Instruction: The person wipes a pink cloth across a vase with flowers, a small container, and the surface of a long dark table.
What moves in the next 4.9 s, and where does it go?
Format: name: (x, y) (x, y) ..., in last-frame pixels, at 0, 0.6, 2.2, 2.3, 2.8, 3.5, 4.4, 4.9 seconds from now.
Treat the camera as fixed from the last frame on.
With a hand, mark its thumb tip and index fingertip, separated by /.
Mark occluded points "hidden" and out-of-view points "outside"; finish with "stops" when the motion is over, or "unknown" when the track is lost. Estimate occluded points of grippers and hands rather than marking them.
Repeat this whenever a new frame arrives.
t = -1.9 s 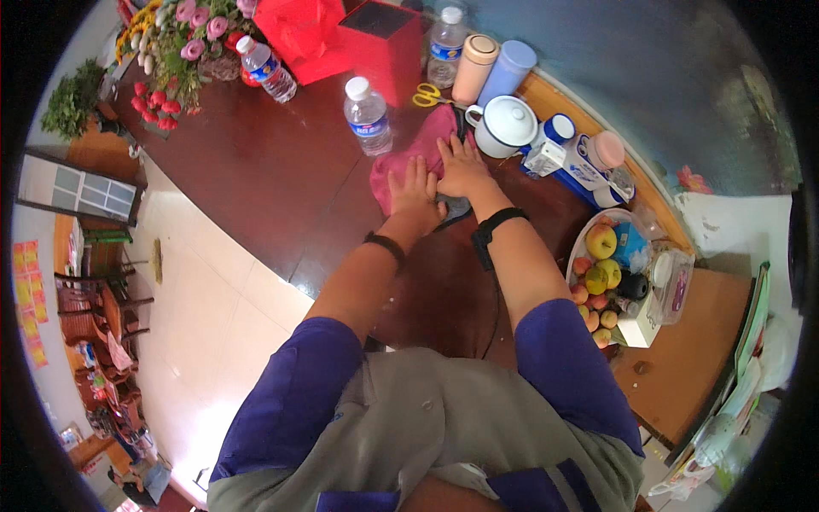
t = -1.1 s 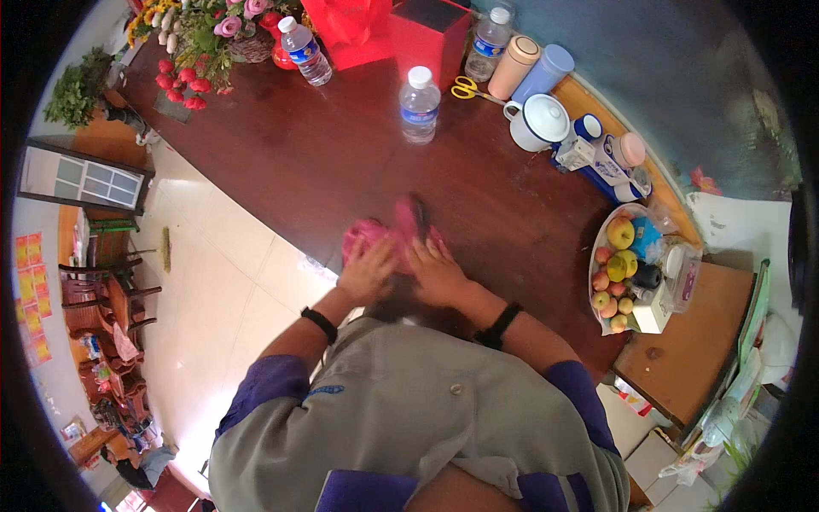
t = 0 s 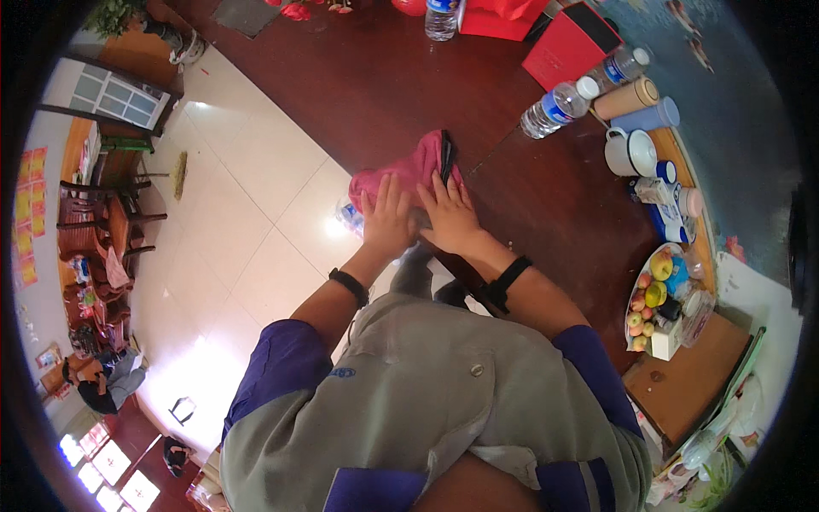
pink and grey cleaning cloth: (415, 179) (461, 185) (549, 262) (552, 260) (575, 224) (581, 192) (592, 186) (630, 269)
white enamel mug with lid: (630, 152) (630, 152) (630, 152) (630, 152) (630, 152) (633, 155) (615, 159) (608, 194)
left hand: (412, 221)/(406, 191) (459, 221)/(464, 189) (540, 259)/(551, 247) (546, 253)/(555, 242) (580, 206)/(584, 176) (606, 145)/(610, 120) (596, 152)/(590, 154) (589, 185)/(567, 196)
right hand: (426, 226)/(424, 182) (464, 230)/(474, 193) (556, 268)/(563, 256) (564, 264)/(571, 252) (588, 218)/(603, 205) (600, 191)/(620, 180) (610, 185)/(616, 180) (645, 283)/(656, 266)

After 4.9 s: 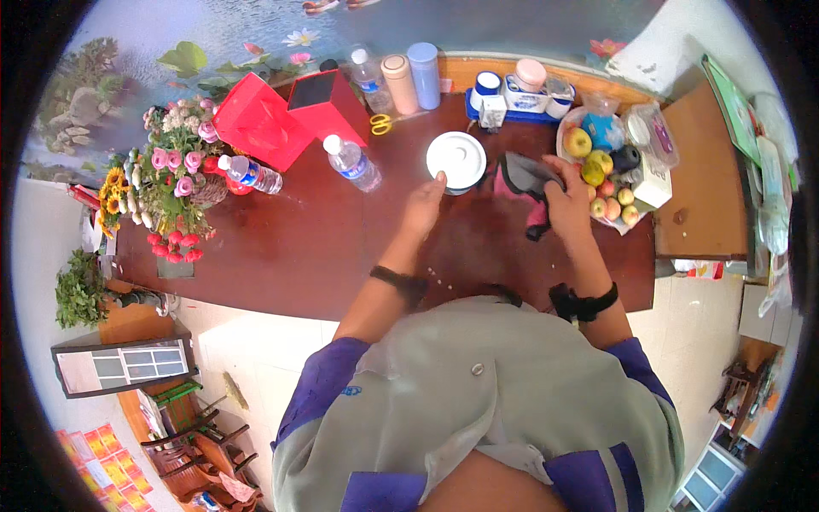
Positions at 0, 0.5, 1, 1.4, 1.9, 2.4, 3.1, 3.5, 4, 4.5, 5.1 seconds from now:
pink and grey cleaning cloth: (526, 189) (516, 214) (508, 206) (540, 200) (535, 215) (550, 235) (542, 250) (554, 251) (534, 206) (500, 235) (468, 189)
white enamel mug with lid: (456, 163) (504, 247) (515, 258) (516, 239) (496, 215) (505, 255) (489, 286) (521, 275) (514, 217) (477, 189) (453, 136)
left hand: (439, 173)/(443, 193) (484, 253)/(466, 267) (489, 256)/(473, 271) (478, 230)/(471, 254) (473, 227)/(475, 245) (429, 234)/(440, 254) (406, 261)/(420, 233) (443, 231)/(464, 226) (443, 199)/(457, 228) (447, 187)/(444, 210) (437, 143)/(435, 157)
right hand: (550, 184)/(546, 160) (536, 218)/(525, 213) (536, 219)/(528, 212) (553, 217)/(552, 199) (510, 271)/(514, 259) (563, 218)/(557, 203) (548, 231)/(533, 210) (551, 253)/(538, 219) (523, 234)/(532, 214) (504, 223)/(498, 181) (469, 169)/(468, 139)

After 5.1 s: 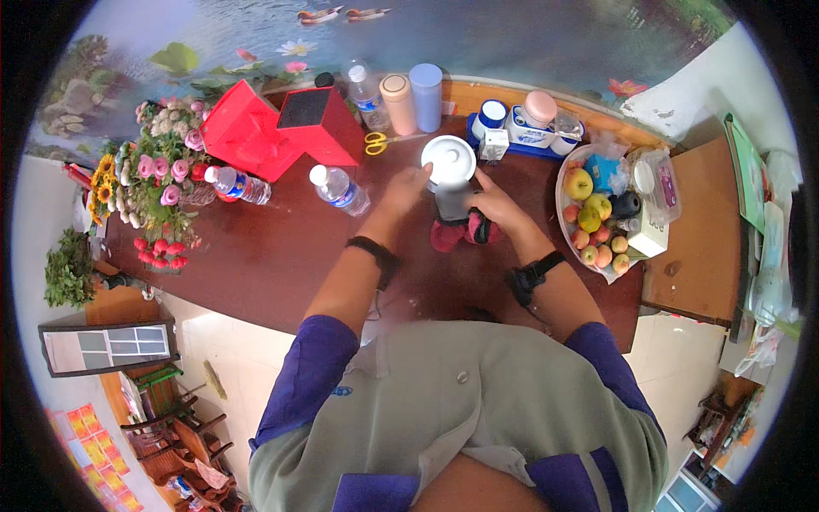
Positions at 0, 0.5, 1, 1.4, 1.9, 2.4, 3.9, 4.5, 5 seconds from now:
pink and grey cleaning cloth: (458, 220) (456, 205) (449, 187) (462, 224) (458, 248) (468, 256) (419, 301) (537, 309) (449, 299)
white enamel mug with lid: (448, 165) (449, 147) (450, 133) stops
left hand: (430, 168)/(428, 180) (433, 148)/(429, 158) (429, 142)/(429, 139) (449, 213)/(453, 210) (438, 292)/(440, 278) (459, 274)/(468, 256) (415, 323)/(410, 300) (516, 332)/(526, 310) (421, 323)/(420, 312)
right hand: (461, 201)/(464, 166) (457, 184)/(464, 152) (459, 173)/(466, 145) (467, 217)/(462, 195) (473, 283)/(466, 258) (488, 276)/(497, 245) (443, 318)/(426, 291) (542, 328)/(562, 297) (473, 305)/(467, 272)

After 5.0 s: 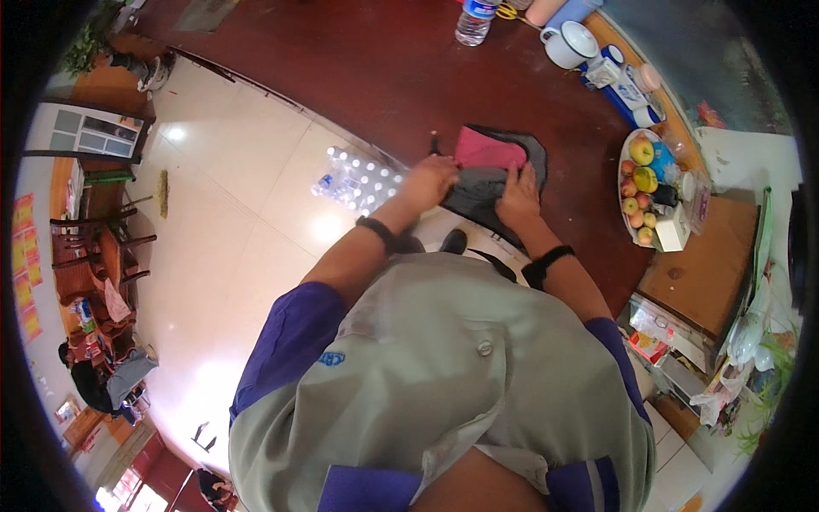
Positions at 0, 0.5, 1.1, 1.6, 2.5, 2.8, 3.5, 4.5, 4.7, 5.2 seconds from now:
pink and grey cleaning cloth: (489, 173) (423, 146) (482, 183) (475, 185) (533, 228) (557, 251) (555, 252) (574, 276) (554, 257) (590, 286)
left hand: (452, 178)/(454, 170) (399, 139)/(400, 117) (454, 185)/(465, 151) (442, 189)/(450, 152) (491, 237)/(517, 218) (520, 257)/(551, 233) (520, 257)/(542, 244) (542, 278)/(569, 265) (518, 254)/(549, 248) (561, 291)/(591, 275)
right hand: (504, 195)/(516, 160) (451, 178)/(455, 140) (489, 221)/(509, 190) (478, 227)/(493, 197) (534, 259)/(540, 246) (553, 285)/(567, 272) (547, 275)/(560, 264) (573, 293)/(589, 285) (551, 275)/(567, 264) (584, 300)/(604, 293)

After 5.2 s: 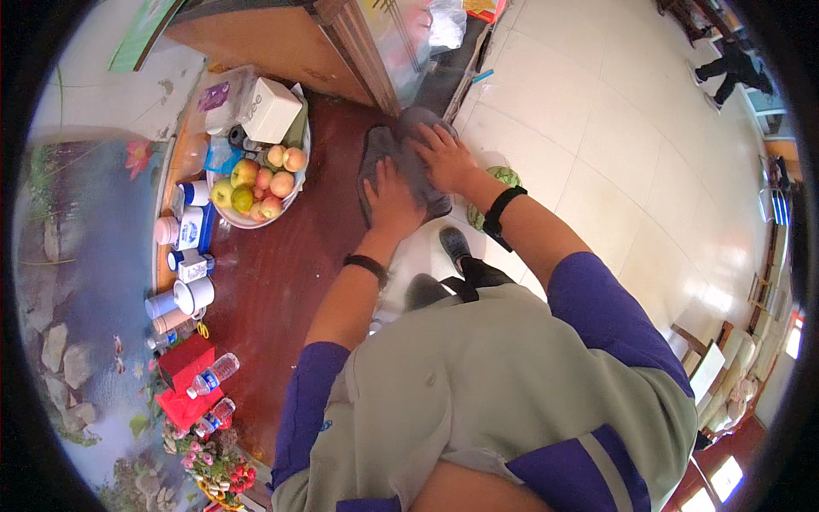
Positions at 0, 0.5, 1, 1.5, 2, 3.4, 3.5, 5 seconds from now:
pink and grey cleaning cloth: (407, 166) (398, 200) (359, 295) (361, 293) (351, 329) (360, 241) (357, 243) (328, 311)
left hand: (422, 206)/(394, 168) (406, 243)/(387, 210) (364, 331)/(350, 305) (370, 326)/(353, 299) (363, 347)/(334, 331) (367, 276)/(342, 259) (362, 278)/(336, 262) (339, 330)/(311, 319)
right hand: (428, 168)/(412, 140) (416, 204)/(424, 165) (381, 294)/(378, 254) (381, 298)/(379, 262) (371, 311)/(355, 289) (368, 217)/(352, 188) (364, 218)/(350, 189) (362, 311)/(334, 296)

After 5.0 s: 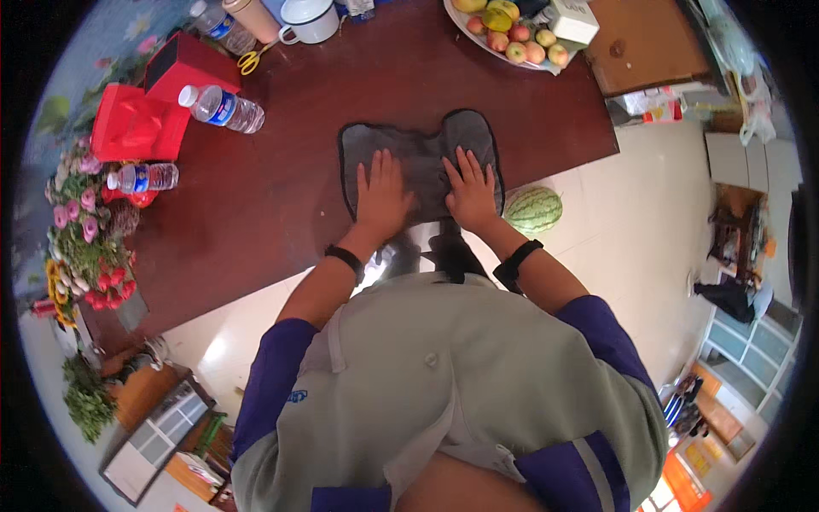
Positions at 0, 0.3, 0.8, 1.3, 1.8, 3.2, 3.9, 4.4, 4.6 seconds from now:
pink and grey cleaning cloth: (422, 166) (415, 171) (402, 189) (429, 166) (334, 203) (361, 209) (282, 236) (258, 234) (286, 205)
left hand: (411, 192)/(395, 158) (399, 200)/(391, 165) (393, 215)/(378, 182) (410, 201)/(404, 171) (325, 219)/(296, 208) (376, 230)/(347, 216) (288, 257)/(267, 238) (268, 254)/(244, 241) (291, 231)/(280, 207)
right hand: (452, 194)/(447, 159) (437, 182)/(433, 146) (422, 218)/(415, 190) (451, 184)/(459, 150) (372, 224)/(349, 196) (406, 227)/(383, 209) (318, 263)/(298, 234) (283, 241)/(257, 216) (307, 211)/(278, 188)

